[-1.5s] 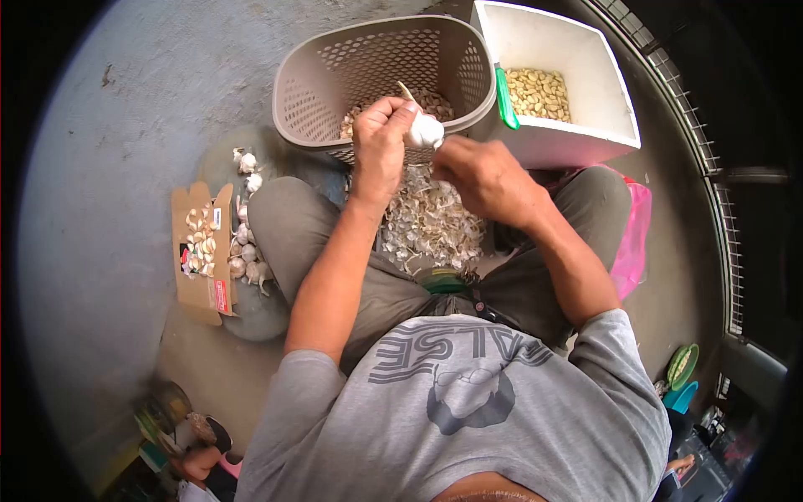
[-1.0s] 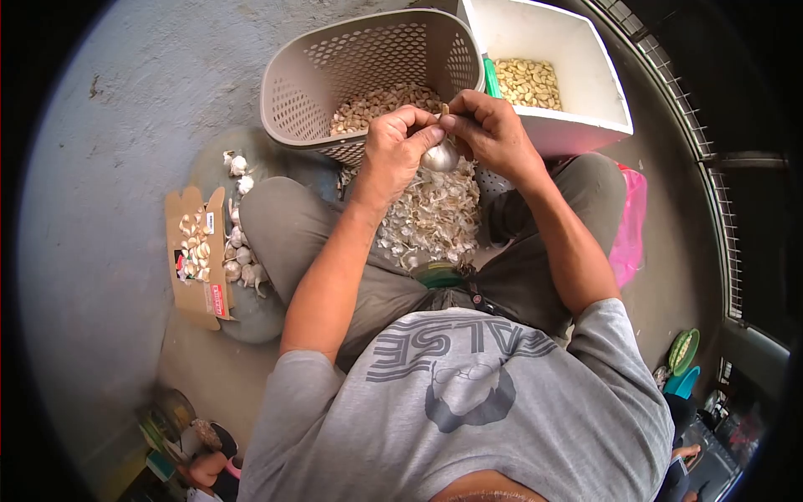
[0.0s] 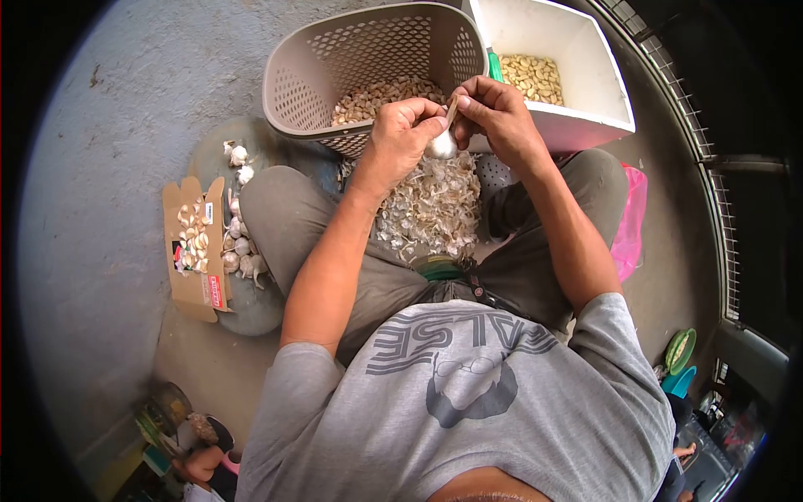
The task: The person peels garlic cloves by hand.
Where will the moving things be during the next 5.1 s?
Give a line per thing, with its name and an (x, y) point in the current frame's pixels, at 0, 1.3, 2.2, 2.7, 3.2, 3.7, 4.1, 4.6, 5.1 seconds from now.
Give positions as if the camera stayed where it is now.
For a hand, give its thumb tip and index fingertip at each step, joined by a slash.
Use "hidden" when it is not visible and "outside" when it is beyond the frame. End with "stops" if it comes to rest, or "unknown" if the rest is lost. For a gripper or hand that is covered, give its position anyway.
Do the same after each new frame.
white garlic bulb: (440, 143) (400, 122) (408, 129) (408, 130) (408, 131) (409, 133) (435, 109) (439, 97) (444, 95)
left hand: (448, 119)/(452, 121) (383, 73)/(390, 83) (392, 78)/(396, 83) (422, 93)/(418, 93) (430, 98)/(427, 100) (399, 81)/(402, 85) (433, 93)/(424, 85) (406, 89)/(417, 85) (427, 95)/(427, 93)
right hand: (458, 95)/(456, 102) (446, 144)/(452, 154) (430, 144)/(441, 142) (425, 134)/(427, 125) (442, 141)/(451, 132) (436, 126)/(422, 124) (443, 101)/(420, 90) (454, 99)/(435, 78) (447, 96)/(438, 77)

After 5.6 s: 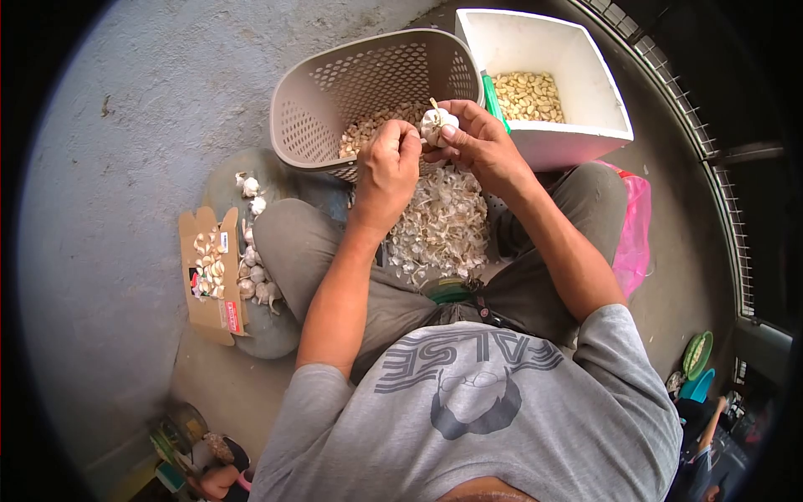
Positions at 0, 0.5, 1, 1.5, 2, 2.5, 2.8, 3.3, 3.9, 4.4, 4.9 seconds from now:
white garlic bulb: (438, 125) (431, 133) (433, 134) (437, 126) (439, 131) (435, 139) (433, 140) (430, 144) (428, 146) (431, 137) (412, 150)
right hand: (443, 127)/(435, 109) (428, 146)/(426, 116) (432, 148)/(429, 115) (444, 131)/(437, 109) (451, 125)/(432, 111) (446, 128)/(428, 121) (438, 131)/(427, 122) (435, 137)/(423, 128) (433, 140)/(421, 127) (431, 132)/(422, 120) (408, 158)/(415, 133)

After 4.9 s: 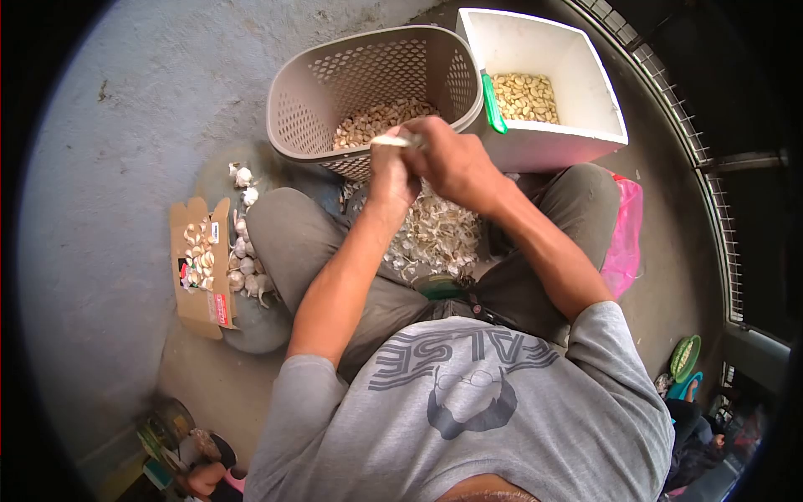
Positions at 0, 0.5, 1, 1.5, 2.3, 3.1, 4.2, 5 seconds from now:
white garlic bulb: (412, 143) (431, 131) (441, 136) (414, 132) (397, 141) (414, 160) (409, 163) (424, 169)
pale garlic clove: hidden hidden hidden hidden (384, 114) (425, 114) (433, 115) (427, 122)
left hand: (409, 132)/(418, 125) (412, 120)/(421, 124) (427, 116)/(437, 126) (399, 115)/(424, 122) (360, 108)/(392, 117) (396, 102)/(420, 120) (406, 108)/(416, 118) (430, 123)/(431, 125)
right hand: (408, 151)/(416, 126) (417, 138)/(422, 113) (425, 149)/(433, 119) (414, 118)/(419, 124) (387, 153)/(393, 120) (436, 101)/(430, 111) (438, 106)/(437, 108) (436, 115)/(434, 117)

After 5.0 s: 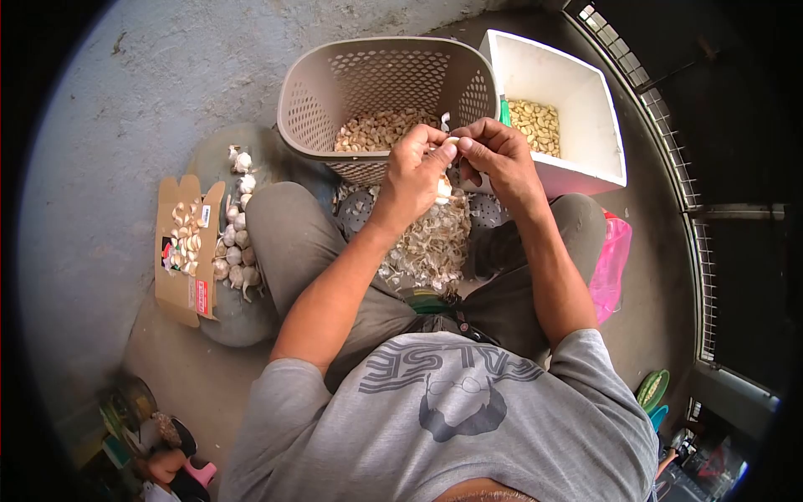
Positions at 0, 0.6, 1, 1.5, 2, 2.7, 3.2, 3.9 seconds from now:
left hand: (456, 144)/(455, 147) (448, 136)/(462, 156) (445, 136)/(458, 157) (448, 137)/(452, 147) (452, 150)/(451, 148) (436, 139)/(440, 143) (448, 151)/(449, 158) (451, 152)/(444, 156)
right hand: (464, 138)/(460, 139) (470, 134)/(472, 155) (468, 132)/(467, 150) (450, 150)/(460, 143) (459, 160)/(467, 151) (444, 142)/(445, 141) (468, 123)/(459, 123) (457, 136)/(456, 135)

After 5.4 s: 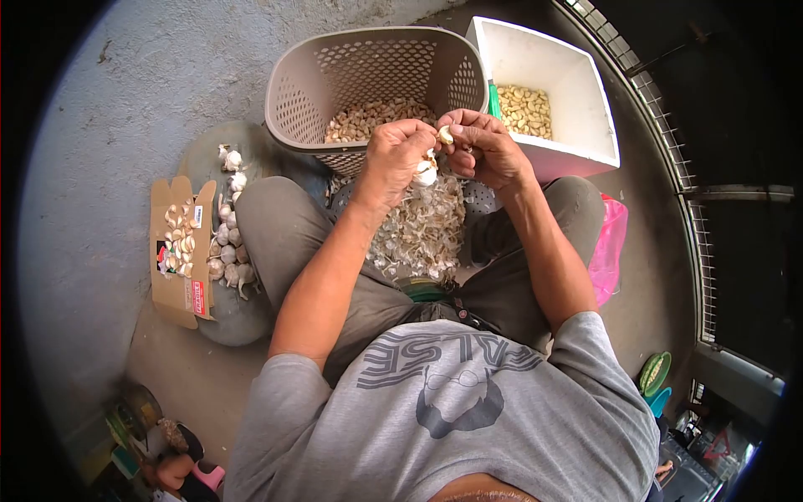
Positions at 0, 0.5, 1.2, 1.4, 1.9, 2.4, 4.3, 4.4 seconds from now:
white garlic bulb: (425, 171) (431, 171) (419, 164) (427, 168) (430, 181) (443, 197) hidden hidden
pale garlic clove: (445, 134) (447, 131) (452, 120) (448, 120) (463, 117) hidden hidden hidden
left hand: (435, 134)/(441, 143) (436, 128)/(435, 136) (422, 124)/(427, 133) (437, 123)/(435, 134) (452, 144)/(444, 149) (470, 160)/(462, 152) unknown
right hand: (456, 125)/(445, 126) (451, 126)/(443, 122) (463, 123)/(457, 113) (456, 127)/(447, 110) (473, 113)/(476, 104) (503, 91)/(473, 96) unknown

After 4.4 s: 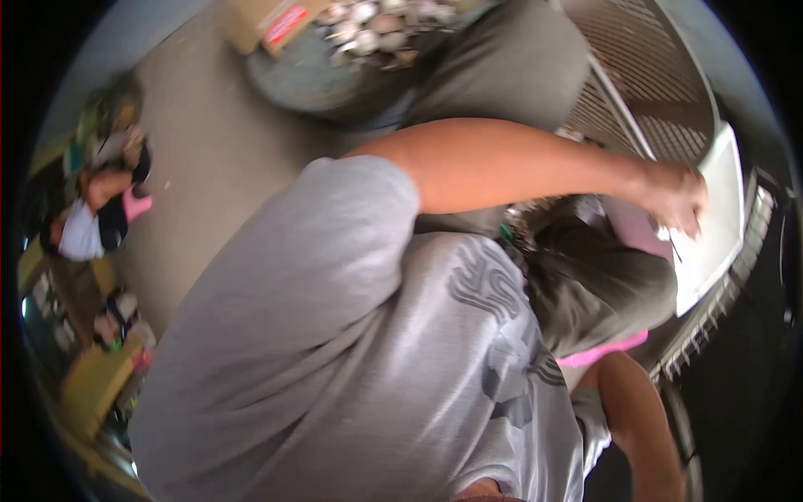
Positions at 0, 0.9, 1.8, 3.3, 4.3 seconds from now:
white garlic bulb: hidden (673, 148) (680, 163) (674, 174) (684, 216)

